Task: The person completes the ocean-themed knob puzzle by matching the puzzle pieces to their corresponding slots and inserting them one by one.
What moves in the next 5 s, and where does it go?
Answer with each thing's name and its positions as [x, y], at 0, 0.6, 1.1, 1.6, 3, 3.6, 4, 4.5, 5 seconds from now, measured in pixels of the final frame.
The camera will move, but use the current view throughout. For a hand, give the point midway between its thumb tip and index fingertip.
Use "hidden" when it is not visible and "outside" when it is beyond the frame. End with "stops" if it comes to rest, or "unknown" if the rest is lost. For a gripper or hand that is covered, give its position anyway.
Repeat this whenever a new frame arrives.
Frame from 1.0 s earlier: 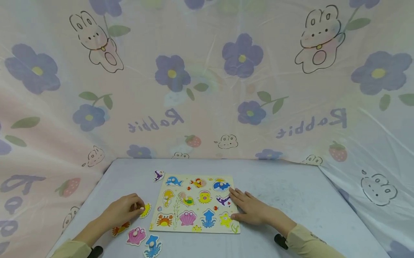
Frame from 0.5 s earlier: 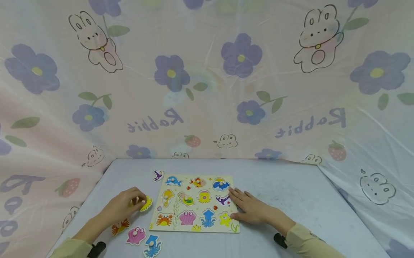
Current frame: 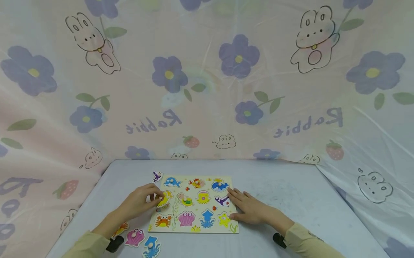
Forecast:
yellow pufferfish puzzle piece: [162, 201] [184, 196] [201, 198] stops
left hand: [164, 201] [186, 198] [200, 200] [205, 199] [204, 194] [175, 176] [163, 174] stops

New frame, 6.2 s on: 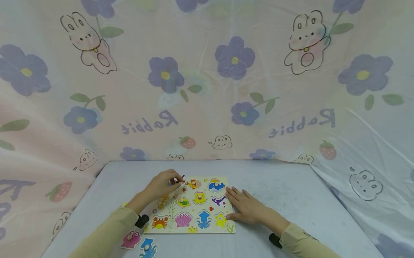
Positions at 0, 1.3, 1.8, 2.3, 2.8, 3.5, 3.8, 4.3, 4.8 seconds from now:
purple whale puzzle piece: [180, 181] [221, 199] stops
left hand: [183, 186] [224, 205] [224, 205] [218, 199] [187, 190] [137, 204] [127, 213] [119, 230] [117, 232]

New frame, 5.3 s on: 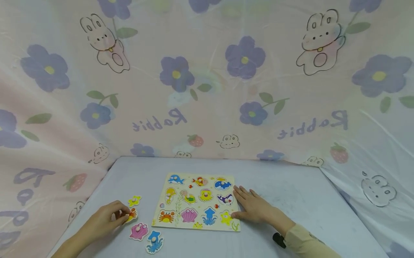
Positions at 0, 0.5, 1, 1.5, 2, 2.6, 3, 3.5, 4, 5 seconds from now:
orange crab puzzle piece: [130, 214] [149, 208] [163, 208] [167, 214] stops
left hand: [130, 218] [151, 212] [164, 211] [169, 217] [169, 220] [168, 218] [159, 208] [142, 214] [139, 234] [140, 229]

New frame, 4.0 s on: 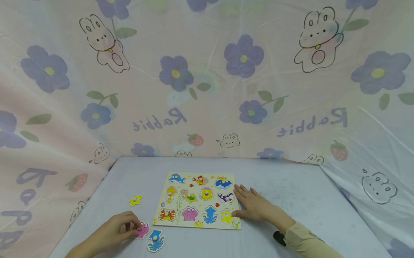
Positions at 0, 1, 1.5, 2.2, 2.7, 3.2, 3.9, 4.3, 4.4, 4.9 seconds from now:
pink clam puzzle piece: [141, 230] [142, 227] [158, 217] [184, 213] [190, 213] stops
left hand: [140, 233] [141, 228] [157, 219] [184, 215] [190, 215] [191, 215] [184, 214] [166, 225] [163, 229] [159, 240]

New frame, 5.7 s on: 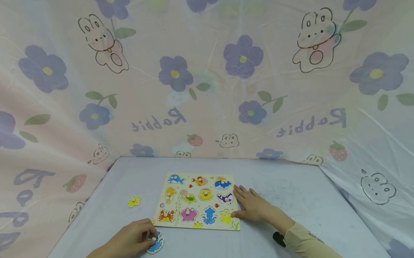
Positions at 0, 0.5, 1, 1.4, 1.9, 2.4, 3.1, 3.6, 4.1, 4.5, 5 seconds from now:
blue squid puzzle piece: [155, 243] [164, 232] [187, 222] [204, 216] [209, 215] stops
left hand: [158, 242] [166, 232] [188, 222] [204, 217] [212, 216] [213, 217] [213, 216] [199, 204] [168, 194] [142, 195] [136, 201]

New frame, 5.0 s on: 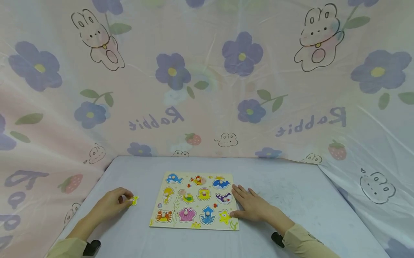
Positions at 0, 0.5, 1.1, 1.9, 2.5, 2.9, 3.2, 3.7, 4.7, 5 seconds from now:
yellow starfish puzzle piece: [133, 201] [133, 201] [145, 199] [194, 201] [220, 213] [225, 216] stops
left hand: [133, 201] [133, 203] [146, 200] [196, 204] [223, 213] [227, 218] stops

